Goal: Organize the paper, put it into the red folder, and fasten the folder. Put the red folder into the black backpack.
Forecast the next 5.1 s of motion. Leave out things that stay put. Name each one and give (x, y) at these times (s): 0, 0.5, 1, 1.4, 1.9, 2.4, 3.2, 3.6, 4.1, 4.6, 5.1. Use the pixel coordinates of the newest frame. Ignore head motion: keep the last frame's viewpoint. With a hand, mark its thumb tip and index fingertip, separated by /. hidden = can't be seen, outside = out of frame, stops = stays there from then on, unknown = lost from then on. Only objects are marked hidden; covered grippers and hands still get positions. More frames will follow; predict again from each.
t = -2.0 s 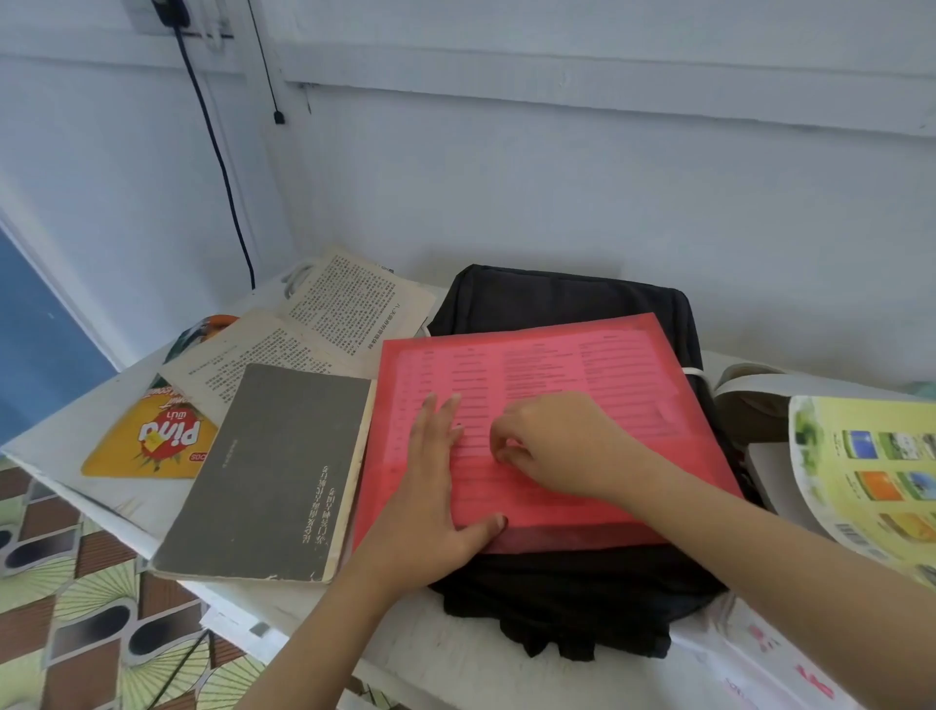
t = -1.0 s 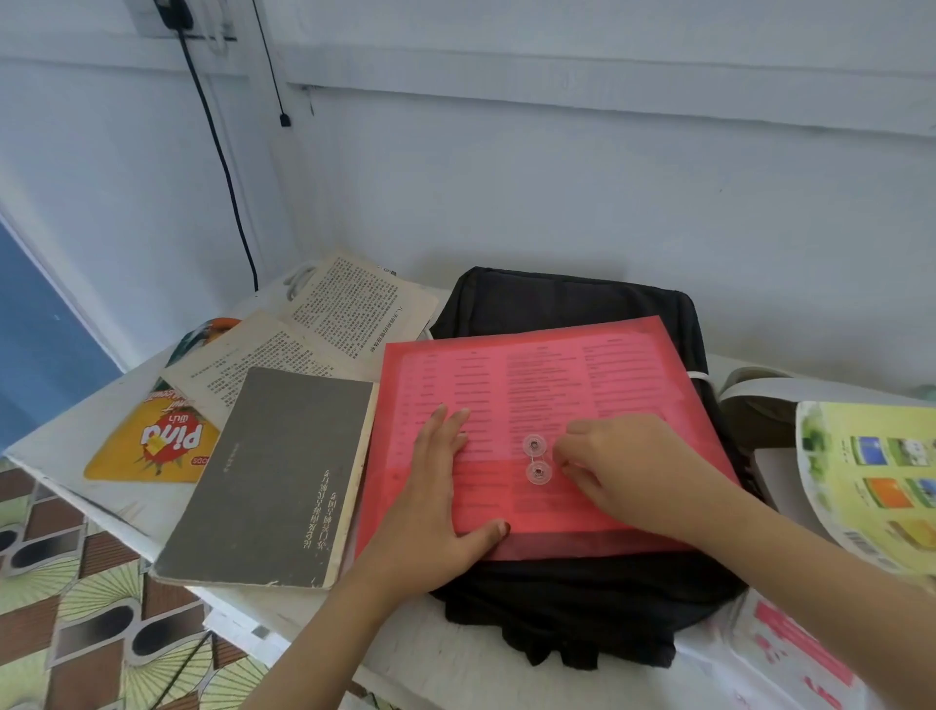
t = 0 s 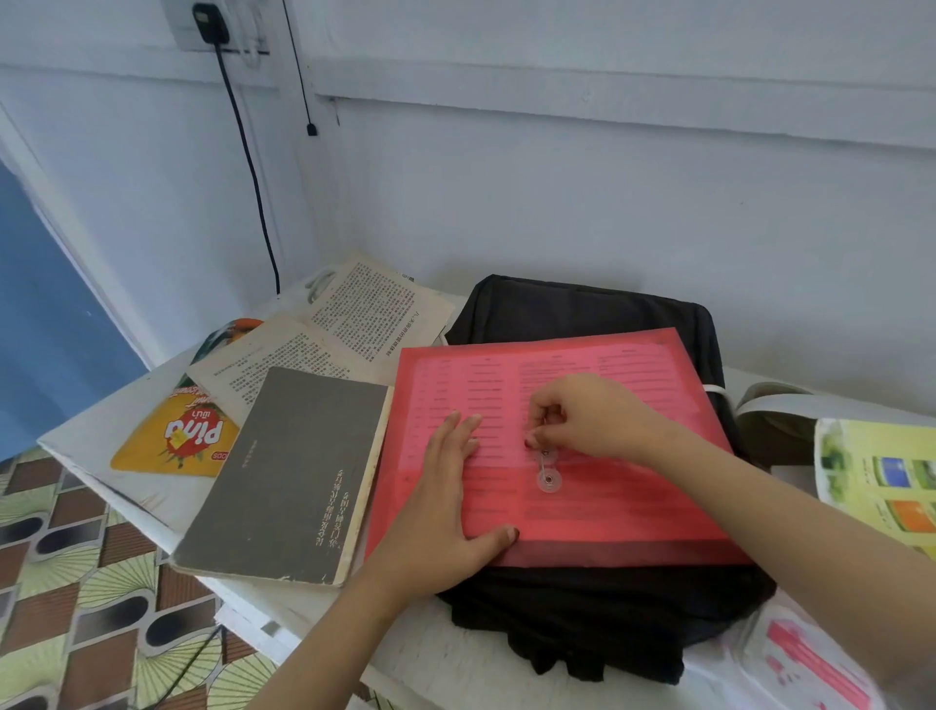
red plastic folder: (556, 449) (556, 448) (557, 448) (556, 450) (558, 452) (569, 462) (609, 524) (604, 542) (643, 572) outside outside
black backpack: (585, 593) (585, 593) (585, 593) (585, 593) (585, 593) (585, 593) (585, 593) (585, 593) (585, 593) (464, 426) (476, 443)
left hand: (520, 531)/(487, 418) (523, 531)/(497, 421) (519, 528)/(519, 445) (518, 527)/(517, 445) (512, 525)/(514, 449) (496, 534)/(512, 458) (488, 504)/(517, 461) (449, 521)/(507, 465) (438, 516)/(477, 417) (504, 578)/(538, 546) (516, 380)/(550, 375)
right hand: (524, 433)/(533, 429) (560, 439)/(560, 440) (568, 482)/(575, 485) (581, 441)/(564, 435) (675, 433)/(669, 376) (701, 471)/(664, 440) (667, 650)/(700, 595) (607, 684)/(700, 634) outside outside outside

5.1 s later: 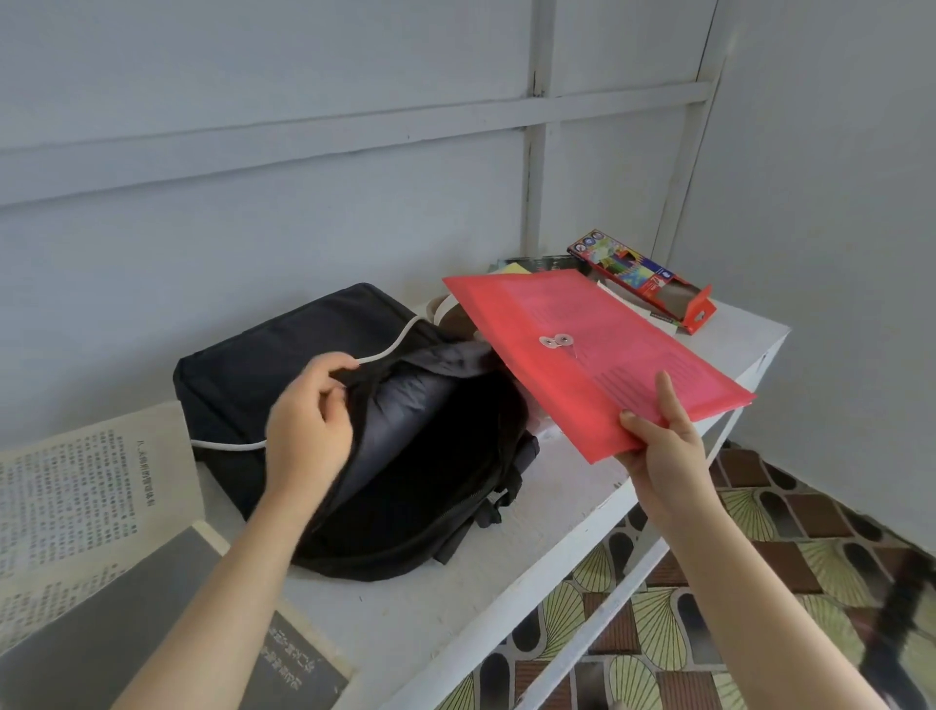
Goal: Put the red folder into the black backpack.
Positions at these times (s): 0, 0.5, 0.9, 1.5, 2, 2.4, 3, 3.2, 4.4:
red plastic folder: (595, 351) (593, 354) (588, 359) (592, 363) (600, 388) (587, 433) (568, 507) (535, 504) (391, 439)
black backpack: (366, 432) (372, 428) (366, 441) (363, 440) (357, 442) (349, 441) (356, 440) (352, 445) (382, 455)
left hand: (335, 386)/(357, 360) (401, 444)/(378, 413) (355, 403)/(348, 383) (397, 456)/(375, 388) (367, 412)/(366, 376) (362, 416)/(358, 387) (351, 399)/(344, 379) (348, 404)/(344, 380) (345, 409)/(373, 351)
right hand: (618, 414)/(652, 370) (609, 415)/(637, 380) (608, 419)/(632, 387) (604, 418)/(641, 382) (607, 456)/(656, 396) (624, 542)/(672, 458) (695, 649)/(700, 531) (673, 644)/(670, 532) (381, 476)/(423, 421)

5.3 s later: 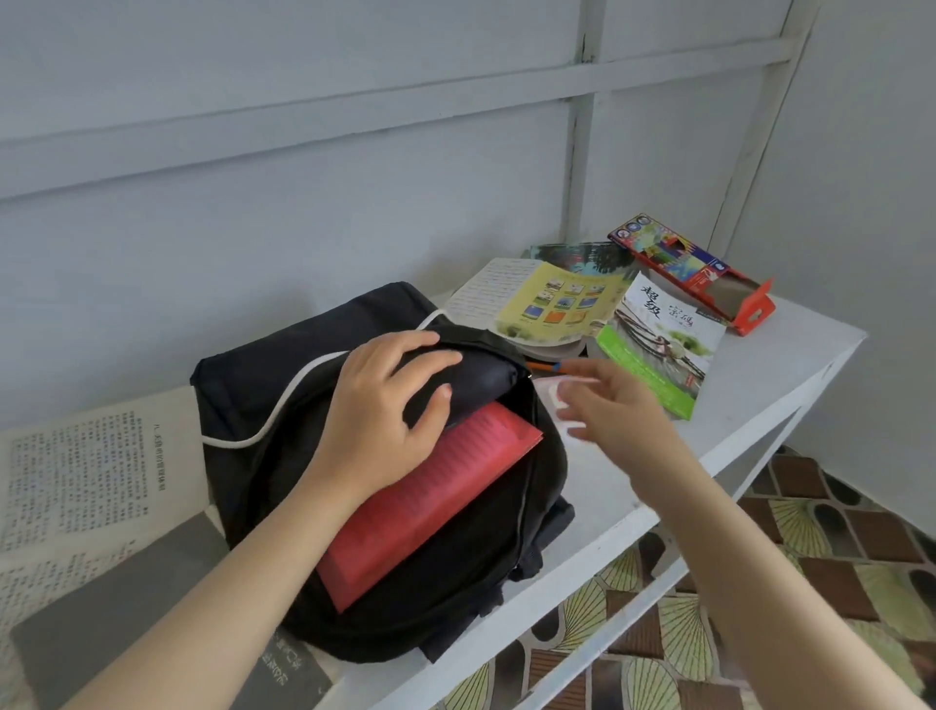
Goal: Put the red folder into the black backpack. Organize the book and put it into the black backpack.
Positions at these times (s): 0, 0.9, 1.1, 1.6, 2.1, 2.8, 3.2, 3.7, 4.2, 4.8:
black backpack: (380, 468) (380, 447) stops
thick book with green, white and yellow cover: (600, 322) (613, 299) (623, 281) (645, 211) (601, 238) (598, 289) (601, 323) (595, 333) (605, 325) (604, 328)
left hand: (443, 380)/(450, 351) (513, 333)/(501, 314) (515, 315)/(506, 286) (569, 317)/(567, 249) (540, 230)/(589, 228) (595, 275)/(571, 260) (542, 265)/(537, 269) (525, 299)/(464, 283) (574, 281)/(457, 287) (481, 291)/(434, 307)
right hand: (561, 384)/(553, 366) (638, 274)/(637, 206) (677, 237)/(678, 170) (698, 191)/(740, 122) (654, 245)/(652, 208) (636, 249)/(575, 250) (614, 286)/(593, 295) (654, 275)/(654, 219) (646, 314)/(640, 194) (680, 241)/(664, 204)

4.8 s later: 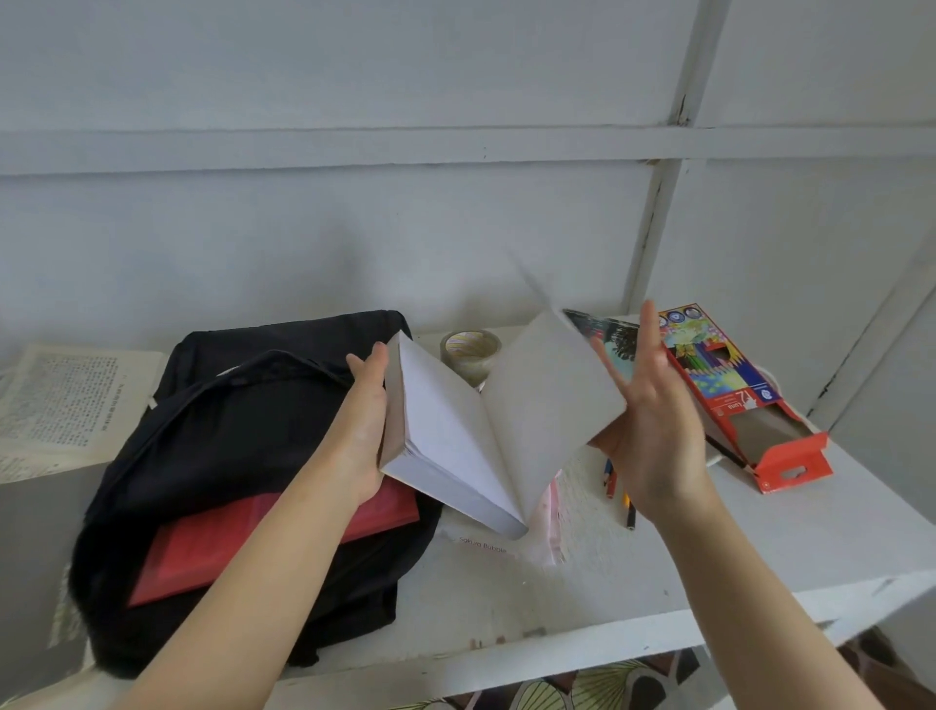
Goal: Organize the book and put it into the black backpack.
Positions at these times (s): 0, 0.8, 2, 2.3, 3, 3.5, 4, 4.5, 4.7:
black backpack: (252, 471) (252, 471) (252, 471) (252, 471) (238, 468) (280, 472) (298, 470) (290, 475) (268, 479)
thick book with green, white and yellow cover: (494, 425) (539, 422) (358, 456) (279, 468) (379, 475) (363, 487) (340, 503) (338, 538) (336, 557)
left hand: (380, 343)/(354, 345) (455, 311)/(511, 347) (343, 404)/(389, 371) (291, 402)/(351, 389) (188, 660)/(250, 586) (227, 533)/(215, 499) (232, 402)/(242, 367) (248, 484)/(286, 420) (244, 440)/(249, 407)
right hand: (613, 351)/(621, 302) (487, 332)/(501, 286) (469, 417)/(423, 367) (395, 457)/(350, 412) (420, 538)/(458, 481) (399, 574)/(442, 513) (370, 590)/(423, 522) (376, 620)/(423, 548) (382, 641)/(420, 565)

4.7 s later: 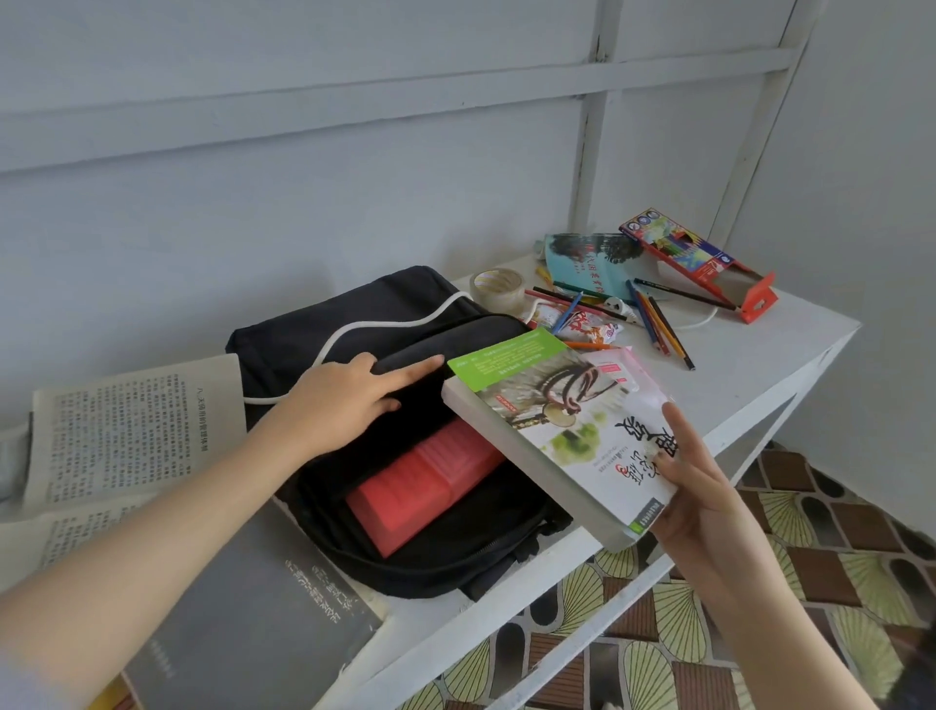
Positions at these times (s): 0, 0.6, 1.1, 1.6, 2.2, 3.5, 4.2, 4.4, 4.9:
black backpack: (407, 432) (395, 407) (417, 412) (418, 400) (412, 403) (374, 427) stops
thick book with green, white and yellow cover: (567, 432) (473, 425) (442, 371) (419, 358) (421, 358) hidden hidden hidden hidden
gray paperback book: (252, 618) (252, 618) (252, 618) (252, 618) (252, 618) (254, 612) (137, 505) (194, 459) (275, 314)
left hand: (403, 391)/(438, 345) (376, 305)/(413, 261) (378, 304)/(409, 247) (365, 292)/(401, 238) (361, 314)/(397, 261) (115, 586)/(49, 543) (27, 518)/(42, 492) (98, 461)/(128, 428) (221, 361)/(224, 338)
right hand: (650, 457)/(651, 400) (560, 417)/(542, 367) (446, 401)/(479, 336) (420, 375)/(450, 334) (437, 366)/(466, 371) (221, 512)/(188, 447) (175, 386)/(171, 382) (244, 334)/(246, 298) (396, 375)/(454, 291)

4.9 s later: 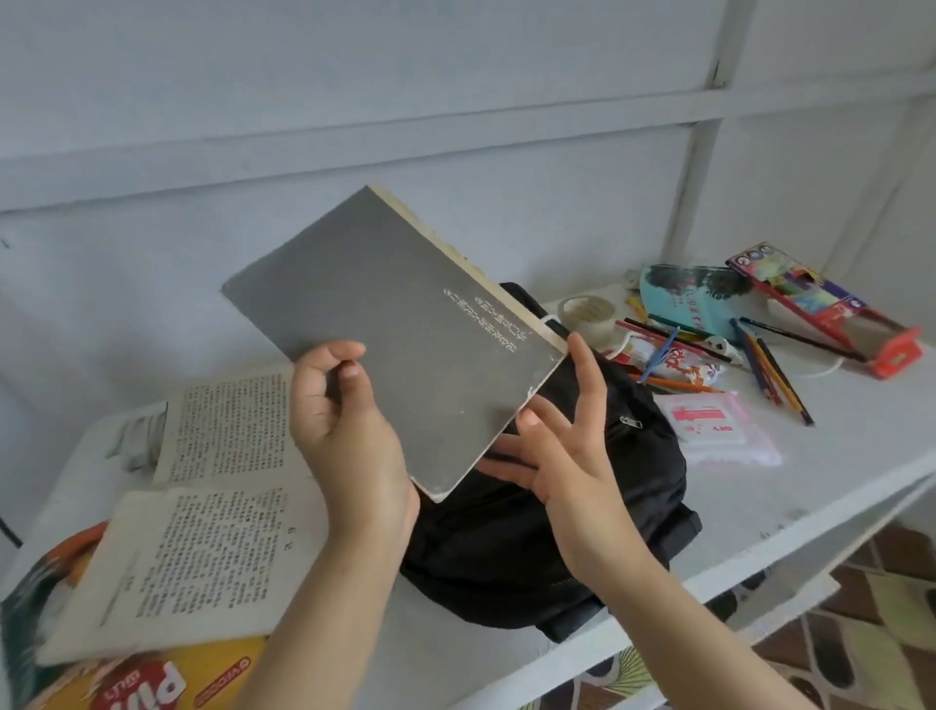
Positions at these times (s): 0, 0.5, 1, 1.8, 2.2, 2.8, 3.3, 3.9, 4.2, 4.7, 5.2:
black backpack: (548, 490) (548, 490) (504, 444) (490, 447) (488, 450) (505, 454) (512, 452) (508, 453) (508, 455) (507, 433) (507, 433)
gray paperback book: (402, 334) (542, 390) (689, 383) (685, 443) (671, 491) (549, 401) (511, 385) (502, 383) (498, 387) hidden hidden
left hand: (350, 373)/(362, 354) (523, 394)/(523, 370) (516, 452)/(565, 441) (446, 383)/(493, 348) (490, 437)/(535, 386) (483, 338)/(535, 313) (477, 336)/(533, 313) (468, 341)/(519, 312) (466, 344)/(515, 315) (445, 398)/(477, 373) (181, 623)/(86, 617)
right hand: (514, 406)/(580, 326) (604, 436)/(619, 368) (744, 448)/(774, 388) (762, 501)/(789, 437) (763, 528)/(764, 456) (591, 419)/(598, 367) (522, 403)/(531, 383) (516, 392)/(526, 375) (519, 394)/(530, 376) (420, 528)/(422, 561) (278, 388)/(263, 353)

